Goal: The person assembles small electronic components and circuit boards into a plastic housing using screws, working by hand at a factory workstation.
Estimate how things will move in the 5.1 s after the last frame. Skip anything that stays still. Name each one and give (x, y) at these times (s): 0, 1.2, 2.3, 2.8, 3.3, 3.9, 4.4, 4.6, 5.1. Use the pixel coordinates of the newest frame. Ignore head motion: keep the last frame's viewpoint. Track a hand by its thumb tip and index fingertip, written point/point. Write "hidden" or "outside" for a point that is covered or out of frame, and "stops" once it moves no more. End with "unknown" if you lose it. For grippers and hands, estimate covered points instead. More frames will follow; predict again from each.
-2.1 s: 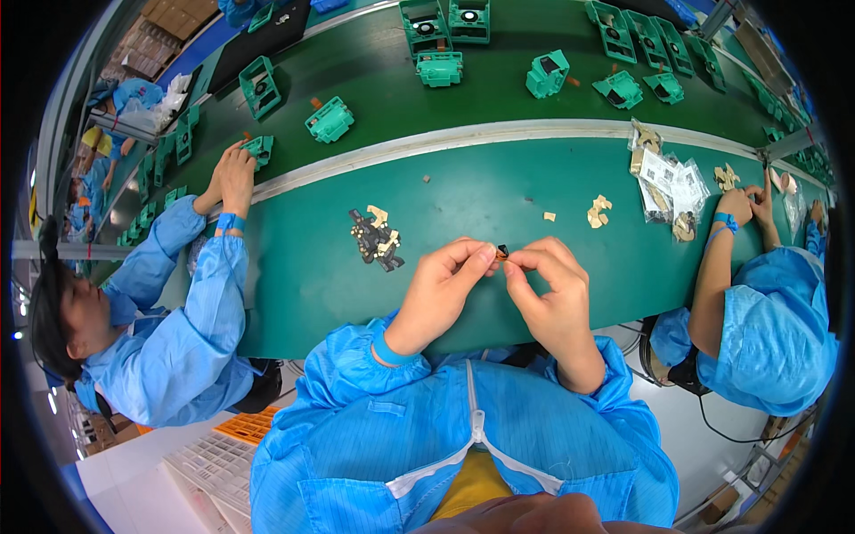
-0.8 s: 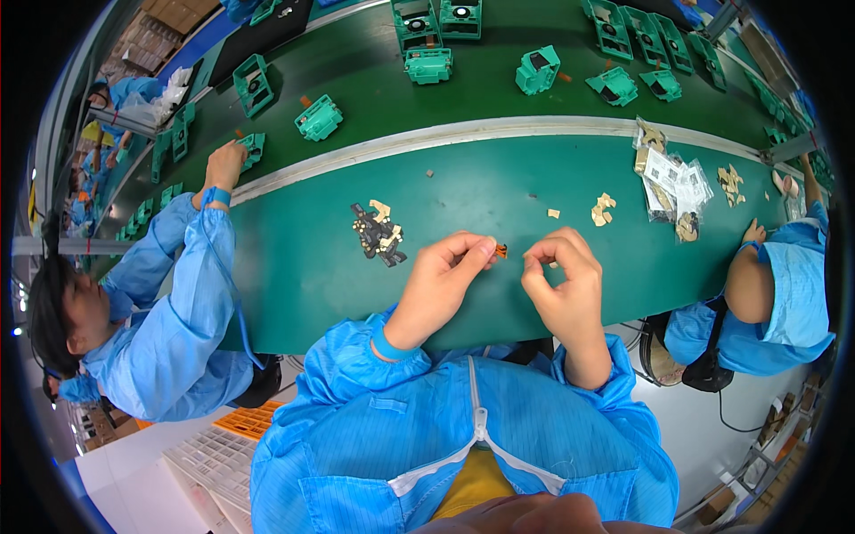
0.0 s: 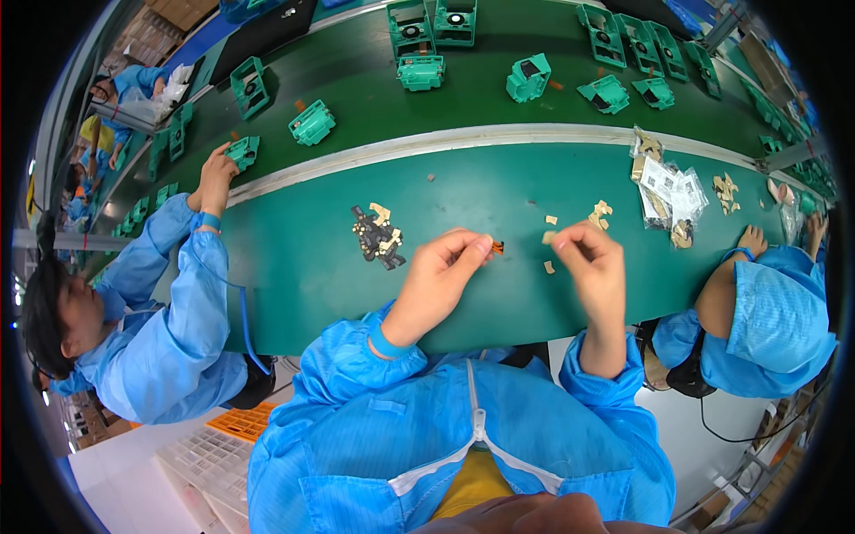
green plastic housing: (528, 77) (528, 77) (505, 200) (530, 275) (526, 267) (521, 259) (518, 253) (515, 249) (511, 248)
small black flexible circuit strip: (496, 248) (509, 262) (519, 153) (589, 198) (566, 230) (551, 273) (541, 279) stops
beige backing paper scrap: (549, 238) (609, 168) stops
left hand: (486, 243)/(493, 252) (489, 273)/(458, 229) (502, 235)/(478, 180) (510, 240)/(521, 223) (523, 230)/(520, 210) (515, 289)/(516, 230) (520, 284)/(513, 231) stops
right hand: (557, 242)/(556, 241) (514, 251)/(506, 259) (535, 145)/(517, 165) (583, 227)/(585, 195) (545, 272)/(567, 228) (557, 274)/(555, 276) (545, 282)/(549, 282) stops

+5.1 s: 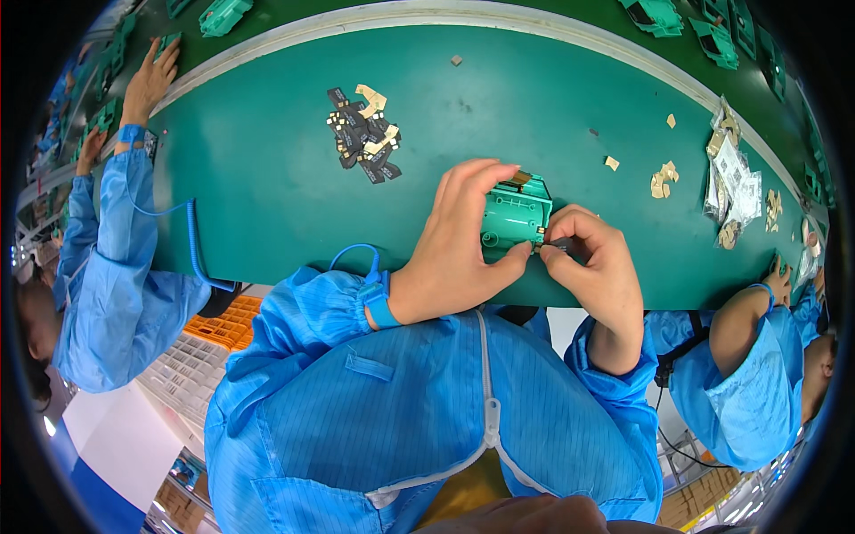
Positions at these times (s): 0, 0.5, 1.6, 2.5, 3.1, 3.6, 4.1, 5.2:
green plastic housing: (516, 214) (519, 212) (526, 215) (507, 238) (500, 263) (519, 255) (516, 266) (504, 242)
small black flexible circuit strip: (544, 243) (545, 243) (546, 245) (533, 253) (521, 272) (520, 278) (509, 288) (510, 274)
left hand: (514, 245)/(514, 168) (516, 245)/(515, 167) (518, 246)/(515, 168) (508, 257)/(483, 175) (495, 281)/(474, 180) (497, 277)/(485, 172) (499, 294)/(493, 175) (499, 278)/(487, 180)
right hand: (547, 255)/(551, 247) (547, 253)/(551, 245) (548, 250)/(555, 249) (535, 266)/(537, 260) (517, 286)/(525, 282) (533, 292)/(544, 288) (524, 304)/(539, 297) (531, 283)/(537, 280)

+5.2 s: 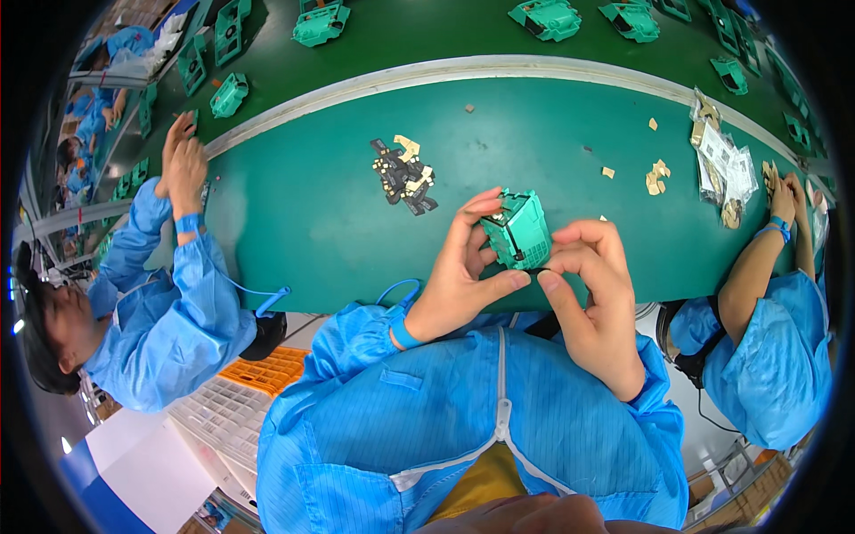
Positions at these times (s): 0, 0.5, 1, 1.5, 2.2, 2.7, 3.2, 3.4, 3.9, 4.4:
green plastic housing: (517, 231) (514, 234) (514, 232) (513, 232) (516, 235) (519, 237) (522, 245) (528, 244) (537, 242) (532, 223)
small black flexible circuit strip: (530, 268) (531, 275) (529, 267) (527, 265) (525, 267) (527, 264) (528, 267) (530, 267) (531, 262) (550, 243)
left hand: (524, 279)/(505, 200) (527, 290)/(494, 195) (525, 285)/(497, 197) (521, 281)/(500, 198) (517, 283)/(502, 195) (515, 281)/(508, 199) (519, 285)/(518, 201) (519, 278)/(520, 203) (520, 266)/(509, 196) (498, 262)/(483, 184)
right hand: (549, 275)/(552, 270) (545, 280)/(553, 275) (543, 270)/(553, 266) (538, 270)/(548, 266) (536, 270)/(547, 265) (523, 269)/(544, 224) (545, 244)/(550, 209) (542, 246)/(555, 204) (542, 248)/(564, 207) (560, 227)/(578, 183)

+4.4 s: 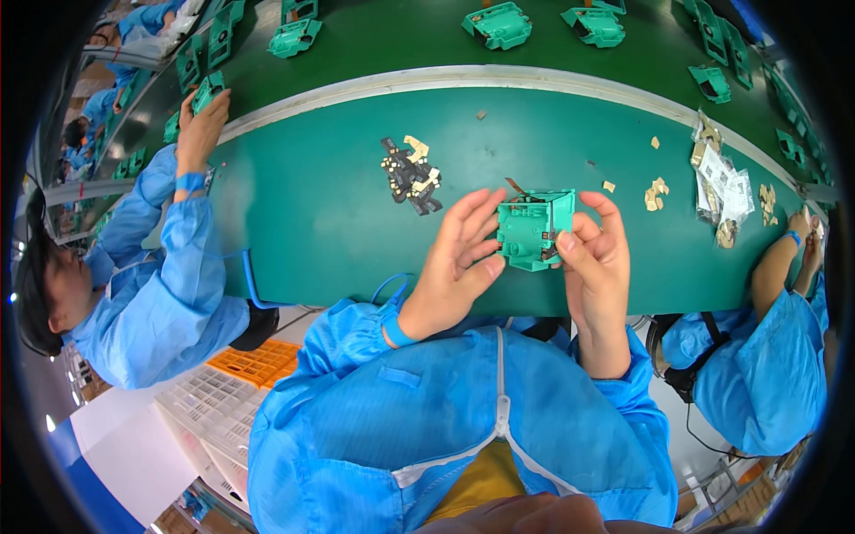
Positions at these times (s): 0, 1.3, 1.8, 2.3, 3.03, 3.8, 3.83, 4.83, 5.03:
green plastic housing: (534, 228) (645, 60) (613, 38) stops
left hand: (498, 265)/(488, 189) (509, 249)/(505, 210) (483, 239)/(494, 237) (498, 215)/(497, 216) (471, 192)/(483, 175) (472, 218)/(476, 227) (471, 222)/(475, 232) (502, 268)/(504, 260) (498, 260)/(500, 254)
right hand: (560, 234)/(579, 194) (660, 60)/(653, 59) (614, 131)/(626, 117) (548, 222)/(554, 214) (540, 213)/(543, 203) (546, 220)/(551, 212) (547, 221)/(551, 212) (484, 195)/(484, 186) (491, 203)/(492, 193)

